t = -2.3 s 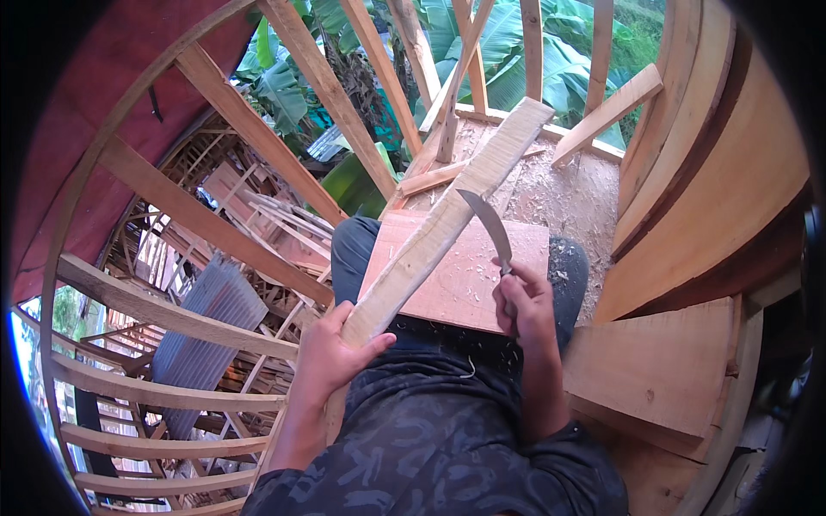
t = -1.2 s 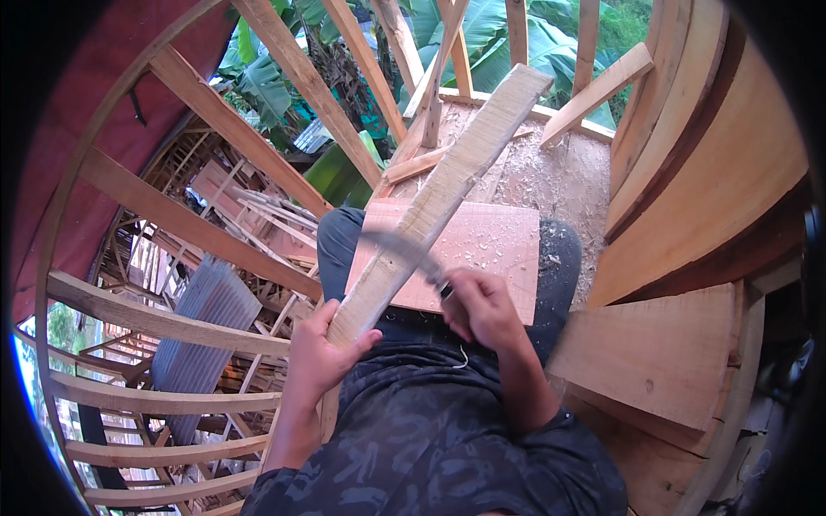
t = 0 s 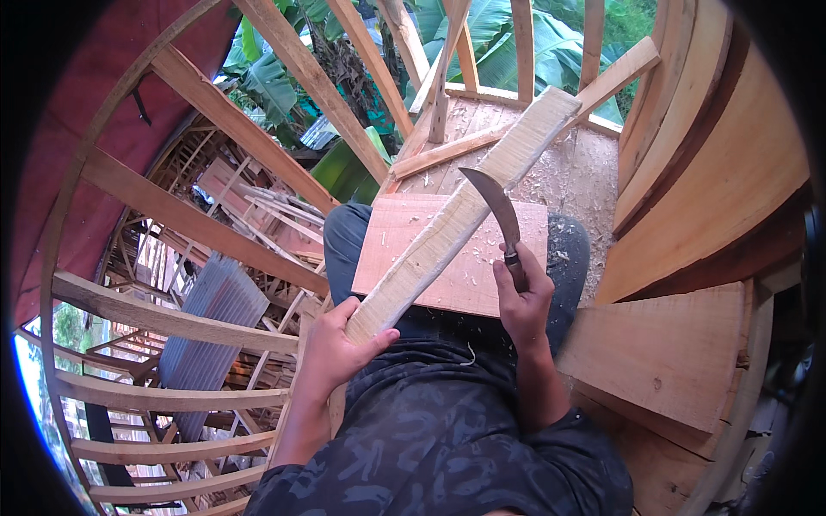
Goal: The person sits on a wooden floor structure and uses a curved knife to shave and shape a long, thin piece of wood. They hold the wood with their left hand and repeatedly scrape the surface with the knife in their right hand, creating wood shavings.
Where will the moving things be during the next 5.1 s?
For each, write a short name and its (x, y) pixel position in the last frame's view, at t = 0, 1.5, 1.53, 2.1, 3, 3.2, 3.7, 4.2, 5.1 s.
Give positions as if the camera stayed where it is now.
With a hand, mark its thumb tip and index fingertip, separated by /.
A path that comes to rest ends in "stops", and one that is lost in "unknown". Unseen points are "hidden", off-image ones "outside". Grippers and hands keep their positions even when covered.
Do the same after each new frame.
long thin pale wooden slat: (461, 215) (461, 213) (461, 213) (456, 219) (445, 230) (457, 220) (448, 226) (465, 254) (497, 283)
curved knife with dark handle: (507, 223) (493, 237) (481, 243) (508, 223) (493, 236) (503, 230) (450, 272) (500, 235) (552, 229)
left hand: (394, 333)/(368, 320) (401, 334)/(387, 325) (401, 335)/(386, 325) (397, 334)/(381, 320) (379, 343)/(365, 332) (393, 334)/(384, 327) (390, 341)/(379, 333) (403, 347)/(399, 345) (396, 344)/(404, 348)
right hand: (497, 264)/(504, 243) (494, 277)/(487, 263) (494, 278)/(487, 265) (513, 259)/(505, 252) (506, 269)/(499, 258) (502, 261)/(515, 242) (474, 303)/(462, 290) (503, 272)/(500, 261) (517, 284)/(522, 283)

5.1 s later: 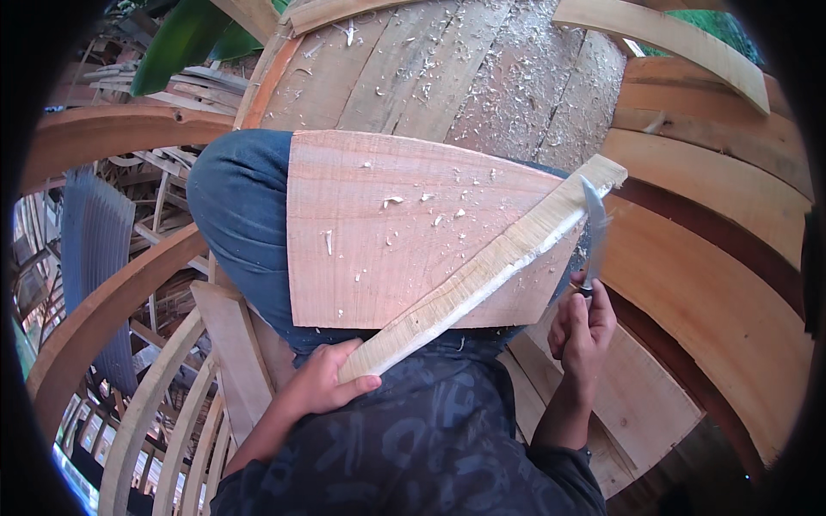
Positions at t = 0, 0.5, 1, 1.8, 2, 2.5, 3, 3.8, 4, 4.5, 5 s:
long thin pale wooden slat: (490, 266) (491, 272) (488, 264) (473, 243) (460, 234) (438, 225) (433, 221) (443, 213) (440, 213) (447, 210) (440, 209)
curved knife with dark handle: (596, 248) (533, 286) (540, 276) (561, 256) (493, 294) (504, 266) (504, 287) (532, 256) (495, 273) (501, 256) (509, 257)
left hand: (380, 381)/(373, 356) (380, 380)/(370, 357) (380, 376)/(375, 356) (370, 371)/(366, 347) (367, 366)/(364, 348) (353, 359)/(344, 357) (353, 359)/(341, 359) (356, 356)/(339, 357) (353, 356)/(337, 356) stops
right hand: (540, 315)/(539, 301) (521, 342)/(519, 319) (530, 318)/(544, 296) (549, 300)/(530, 305) (514, 332)/(501, 344) (504, 308)/(495, 321) (508, 324)/(497, 338) (514, 304)/(505, 314) (498, 310)/(493, 327) (494, 298)/(488, 312) (497, 303)/(494, 297)

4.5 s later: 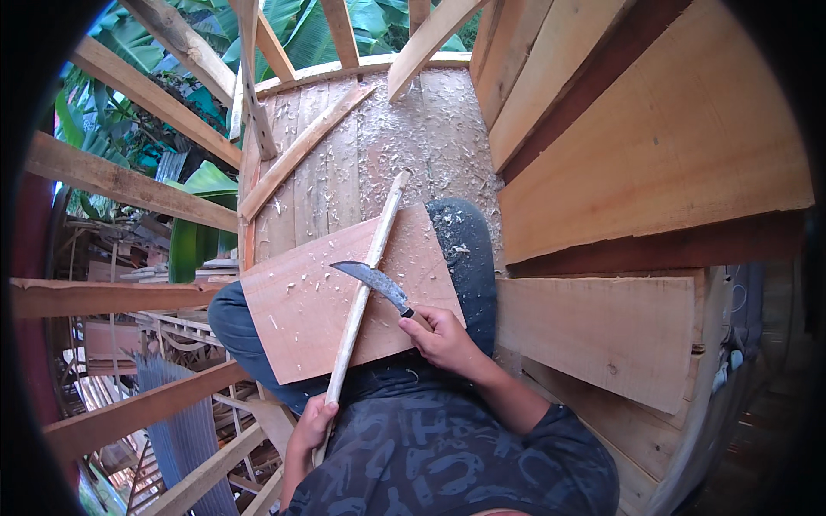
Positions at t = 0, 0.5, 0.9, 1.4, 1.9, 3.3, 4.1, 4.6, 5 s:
curved knife with dark handle: (390, 290) (391, 287) (379, 309) (383, 290) (392, 289) (396, 285) (387, 284) stops
right hand: (401, 322)/(413, 337) (401, 324)/(409, 322) (403, 335)/(405, 349) (400, 324)/(401, 330) (417, 320)/(412, 330) (420, 314)/(414, 322) (410, 318)/(410, 305) (410, 312)/(395, 318) (405, 324)/(405, 309)

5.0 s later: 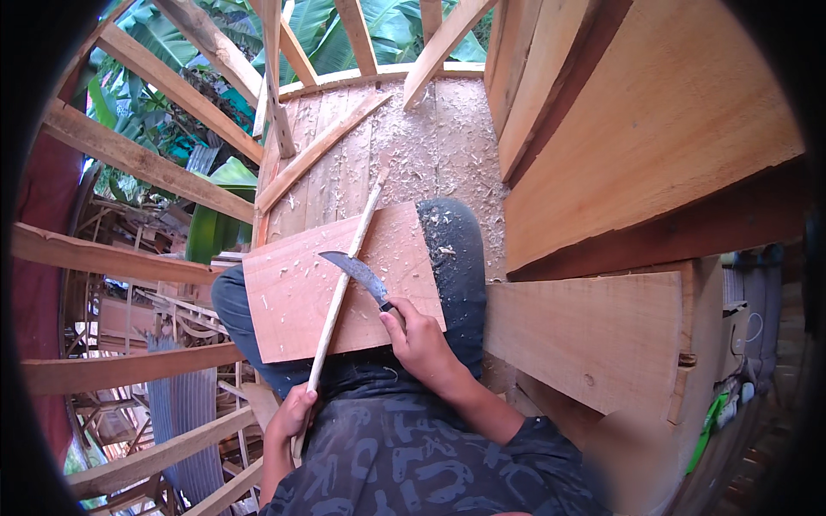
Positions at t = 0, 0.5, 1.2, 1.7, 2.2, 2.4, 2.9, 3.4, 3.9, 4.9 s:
curved knife with dark handle: (370, 281) (371, 280) (374, 276) (375, 277) (378, 273) (377, 274) (381, 269) (370, 293) (394, 256) (385, 263)
right hand: (386, 317)/(390, 304) (386, 316)/(392, 301) (391, 312)/(395, 300) (388, 312)/(395, 300) (396, 303)/(398, 296) (393, 308)/(398, 296) (399, 300)/(398, 298) (396, 320)/(393, 327) (412, 296)/(404, 299) (405, 307)/(399, 299)

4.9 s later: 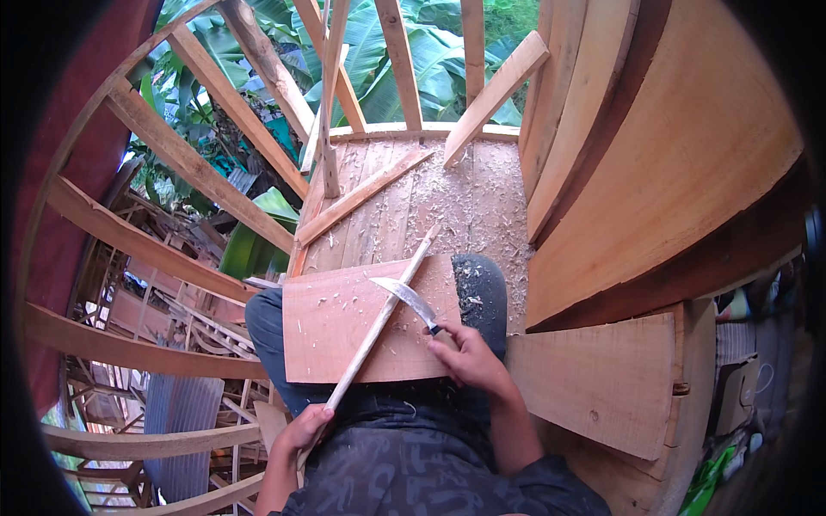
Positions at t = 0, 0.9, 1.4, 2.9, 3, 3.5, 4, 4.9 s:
long thin pale wooden slat: (382, 319) (378, 319) (384, 329) (384, 324) (383, 324) (374, 312) (383, 299) (387, 300)
left hand: (331, 408)/(327, 426) (329, 404)/(331, 415) (348, 416)/(338, 406) (352, 406)/(332, 387) (351, 405)/(333, 389) (341, 397)/(328, 379) (350, 405)/(345, 390) (354, 403)/(344, 388)

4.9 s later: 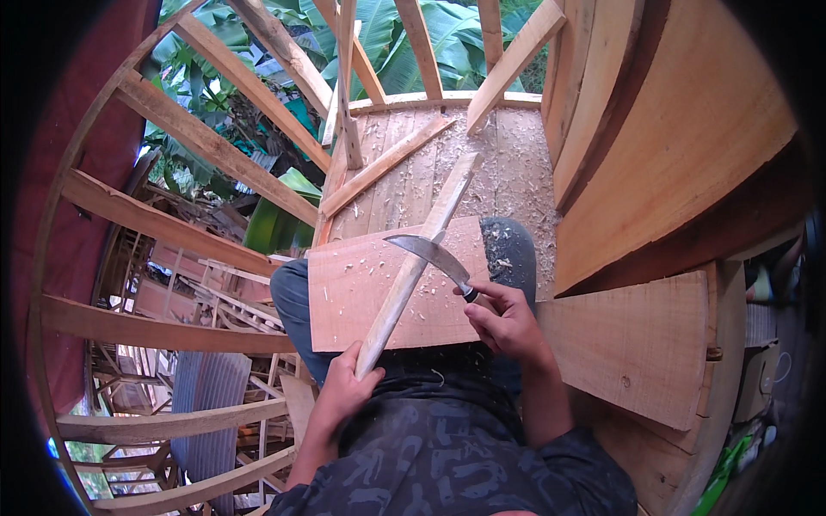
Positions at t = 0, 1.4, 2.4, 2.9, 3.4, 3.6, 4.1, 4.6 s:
long thin pale wooden slat: (414, 264) (413, 251) (421, 249) (424, 248) (424, 253) (435, 258) (425, 246) (442, 259)
curved knife with dark handle: (448, 263) (495, 229) (455, 265) (458, 265) (459, 259) (493, 245) (469, 254) (508, 244)
right hand: (465, 314)/(453, 299) (494, 282)/(490, 266) (465, 317)/(449, 302) (471, 309)/(452, 303) (466, 303)/(465, 299) (484, 290)/(483, 285) (484, 297)/(475, 300) (504, 291)/(498, 288)

